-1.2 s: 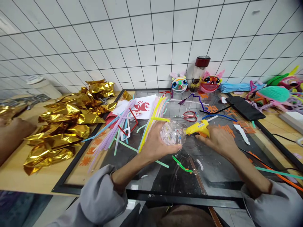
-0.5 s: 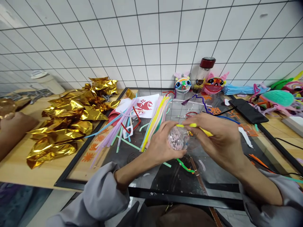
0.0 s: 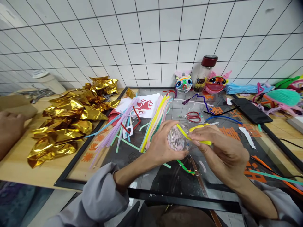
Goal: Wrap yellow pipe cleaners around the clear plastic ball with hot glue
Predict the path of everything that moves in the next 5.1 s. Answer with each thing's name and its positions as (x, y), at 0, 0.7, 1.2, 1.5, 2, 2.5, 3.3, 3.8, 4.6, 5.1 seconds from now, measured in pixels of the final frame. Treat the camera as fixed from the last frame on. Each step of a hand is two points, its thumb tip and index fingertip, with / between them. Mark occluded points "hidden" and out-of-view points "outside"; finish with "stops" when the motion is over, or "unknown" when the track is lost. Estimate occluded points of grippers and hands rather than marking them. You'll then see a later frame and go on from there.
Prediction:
yellow pipe cleaner: (188, 137) (184, 142) (183, 142) stops
left hand: (186, 152)/(181, 124) (185, 152)/(180, 125) (183, 154)/(180, 126) (183, 155)/(180, 127) (185, 157)/(180, 128) (183, 156)/(179, 128) (183, 156)/(183, 128) (183, 156)/(182, 128) (183, 157)/(179, 133) (184, 157)/(177, 127)
right hand: (194, 142)/(190, 142) (195, 149)/(186, 152) (193, 152)/(184, 155) (195, 154)/(184, 155) (192, 154)/(182, 155) stops

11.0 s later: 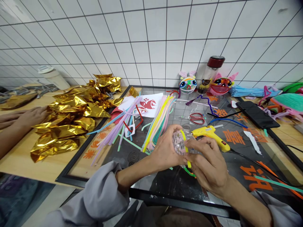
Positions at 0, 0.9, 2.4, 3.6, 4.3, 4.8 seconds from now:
yellow pipe cleaner: (186, 149) (186, 149) (186, 148) (175, 126) (175, 123) (179, 120)
left hand: (189, 160)/(182, 131) (188, 160)/(184, 134) (190, 160)/(185, 133) (187, 141)/(178, 130) (187, 136)/(179, 129) (187, 167)/(179, 126)
right hand: (192, 156)/(186, 160) (193, 156)/(186, 162) (194, 155)/(186, 160) (187, 153)/(190, 124) (177, 158)/(181, 126) (180, 156)/(183, 126)

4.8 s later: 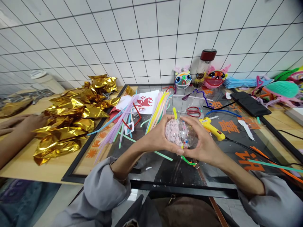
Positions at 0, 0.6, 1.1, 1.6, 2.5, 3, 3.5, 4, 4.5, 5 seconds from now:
right hand: (178, 147)/(179, 119) (177, 150)/(182, 115) (175, 154)/(182, 115) (175, 155)/(180, 116) (176, 152)/(181, 117) (177, 150)/(179, 122) (175, 152)/(178, 122) (174, 154)/(178, 121) (174, 156)/(178, 119) (175, 158)/(179, 117)

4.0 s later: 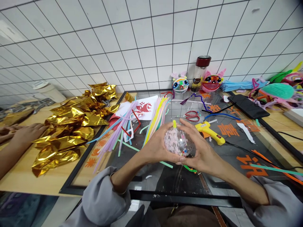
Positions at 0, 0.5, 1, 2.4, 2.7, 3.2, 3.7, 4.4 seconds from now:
yellow pipe cleaner: (175, 124) (174, 124) (174, 124) (175, 132) (175, 133) (174, 131) (173, 131) (170, 126)
left hand: (185, 162)/(178, 125) (185, 161)/(178, 124) (184, 159)/(176, 124) (185, 170)/(181, 129) (184, 171)/(181, 131) (184, 169)/(181, 130) (183, 167)/(180, 129) (182, 160)/(175, 125)
right hand: (174, 161)/(176, 128) (174, 162)/(177, 125) (175, 165)/(177, 123) (186, 152)/(183, 133) (186, 153)/(183, 133) (185, 151)/(183, 131) (185, 149)/(183, 130) (186, 148)/(183, 127)

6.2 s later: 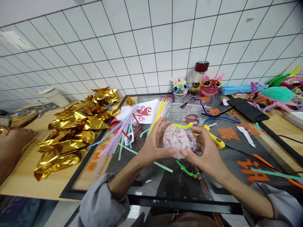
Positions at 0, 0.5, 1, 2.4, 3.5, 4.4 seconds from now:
clear plastic ball with pink filling: (179, 141) (178, 144) (175, 142) (171, 138) (176, 144) (176, 144)
yellow hot glue gun: (208, 132) (208, 132) (208, 132) (215, 114) (208, 120) (208, 121)
left hand: (178, 153)/(167, 117) (171, 155)/(179, 125) (166, 148)/(178, 124) (166, 146)/(167, 118) (166, 147)/(180, 128) (167, 146)/(179, 126)
right hand: (180, 150)/(189, 131) (180, 154)/(190, 131) (178, 153)/(185, 130) (213, 121)/(218, 119) (205, 130)/(211, 126) (204, 131)/(210, 128)

